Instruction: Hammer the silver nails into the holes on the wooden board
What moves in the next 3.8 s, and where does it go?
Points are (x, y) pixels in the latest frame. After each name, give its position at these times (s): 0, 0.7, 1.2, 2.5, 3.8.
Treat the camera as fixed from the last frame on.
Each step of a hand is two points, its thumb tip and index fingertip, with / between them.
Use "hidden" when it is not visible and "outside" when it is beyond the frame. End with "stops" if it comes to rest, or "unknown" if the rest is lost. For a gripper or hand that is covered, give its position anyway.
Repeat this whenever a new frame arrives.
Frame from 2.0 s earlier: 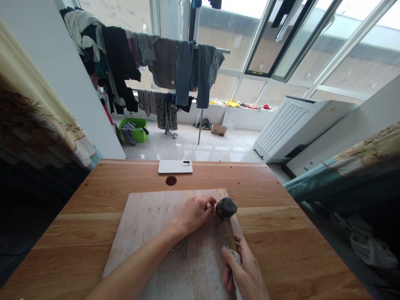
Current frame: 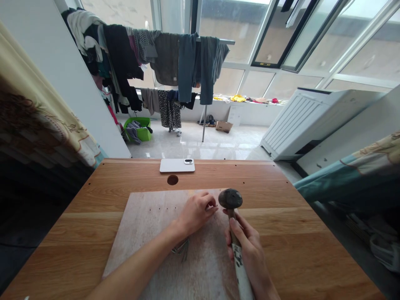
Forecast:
left hand: (217, 208)/(215, 210) (216, 208)/(216, 210) (217, 208)/(217, 210) (218, 212)/(216, 207) (178, 231)/(186, 232)

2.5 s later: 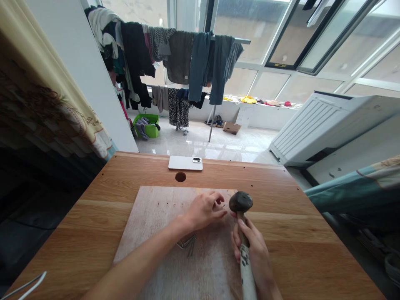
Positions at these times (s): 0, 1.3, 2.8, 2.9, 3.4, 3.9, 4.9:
black rubber mallet: (242, 223) (240, 225) (239, 224) (239, 223) (239, 223) (239, 224) (228, 225)
silver nail: hidden (196, 212) (206, 204) (207, 204) (210, 204) stops
left hand: (224, 211)/(222, 206) (185, 226)/(192, 228) (205, 206)/(212, 206) (205, 207)/(212, 207) (206, 209)/(214, 208) (212, 205)/(215, 207) (209, 205)/(217, 195)
right hand: (238, 216)/(230, 214) (233, 217)/(230, 217) (234, 216)/(229, 216) (234, 216)/(229, 217) (233, 217)/(229, 216) (237, 221)/(227, 213) (225, 224)/(216, 217)

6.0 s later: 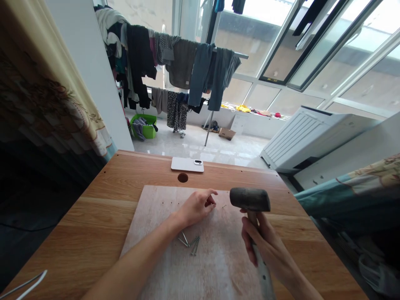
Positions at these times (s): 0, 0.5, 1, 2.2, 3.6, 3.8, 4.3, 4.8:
black rubber mallet: (253, 221) (238, 216) (234, 217) (245, 242) (247, 242) (247, 243) (238, 230) (224, 216)
silver nail: hidden hidden hidden (192, 215) (206, 203) stops
left hand: (212, 206)/(219, 196) (212, 206)/(220, 196) (212, 206)/(219, 196) (184, 215)/(187, 216) (202, 205)/(205, 211) (202, 206)/(208, 207) (202, 205)/(206, 207) (201, 205)/(210, 197)
right hand: (241, 216)/(237, 212) (233, 220)/(227, 213) (232, 221)/(224, 213) (245, 252)/(237, 240) (247, 250)/(237, 238) (249, 250)/(238, 238) (238, 235)/(229, 226) (220, 219)/(215, 211)

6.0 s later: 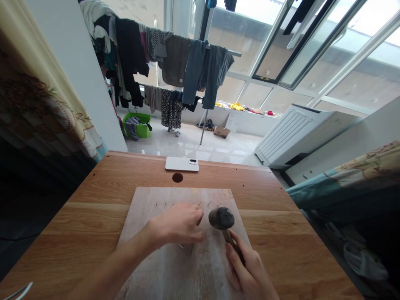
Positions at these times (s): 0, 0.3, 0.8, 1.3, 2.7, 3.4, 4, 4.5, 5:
black rubber mallet: (226, 234) (228, 238) (229, 239) (228, 238) (220, 228) (204, 217) (227, 236) stops
silver nail: hidden hidden (196, 236) (196, 236) (196, 236) (196, 236) (188, 218) (183, 204) (186, 197)
left hand: (199, 230)/(197, 227) (201, 236)/(202, 241) (191, 196)/(194, 196) (186, 202)/(193, 206) (189, 204)/(195, 198) (189, 204)/(196, 195) (198, 238)/(203, 236) (179, 209)/(185, 210) (178, 204)/(186, 202)

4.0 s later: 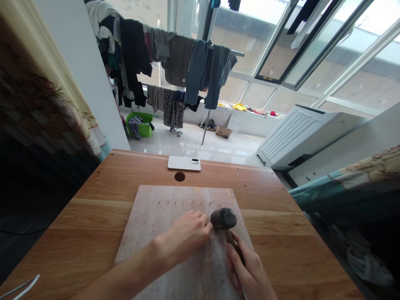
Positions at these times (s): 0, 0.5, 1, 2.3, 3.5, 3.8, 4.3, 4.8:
black rubber mallet: (228, 235) (227, 235) (228, 236) (227, 235) (200, 220) (221, 239) stops
silver nail: (190, 216) (185, 202) (188, 196) (183, 201) stops
silver nail: (180, 241) (180, 241) (180, 241) (180, 241) (180, 241) (180, 241) (180, 238) (176, 225)
left hand: (200, 236)/(205, 235) (181, 207)/(187, 208) (180, 203)/(188, 201) (182, 201)/(185, 203) (180, 203)/(183, 197) (176, 238)/(180, 232) (171, 232)/(175, 231) (170, 228)/(179, 230)
right hand: (229, 243)/(221, 233) (228, 244)/(221, 233) (228, 243)/(221, 234) (228, 242)/(220, 234) (198, 225)/(193, 217) (221, 247)/(215, 238) (224, 249)/(219, 238) (223, 248)/(216, 239)

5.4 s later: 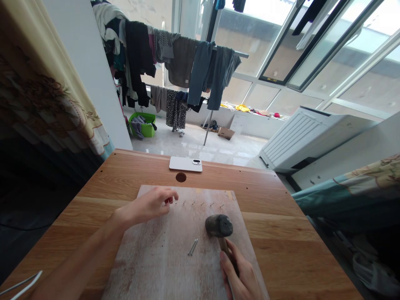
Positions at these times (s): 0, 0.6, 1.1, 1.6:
black rubber mallet: (223, 242) (223, 243) (223, 242) (196, 217)
left hand: (167, 205)/(177, 204) (176, 200)/(176, 203) (175, 203)/(177, 204) (174, 203)/(180, 197)
right hand: (224, 250)/(216, 242) (224, 249)/(216, 242) (223, 250)/(216, 240) (191, 221)/(187, 213)

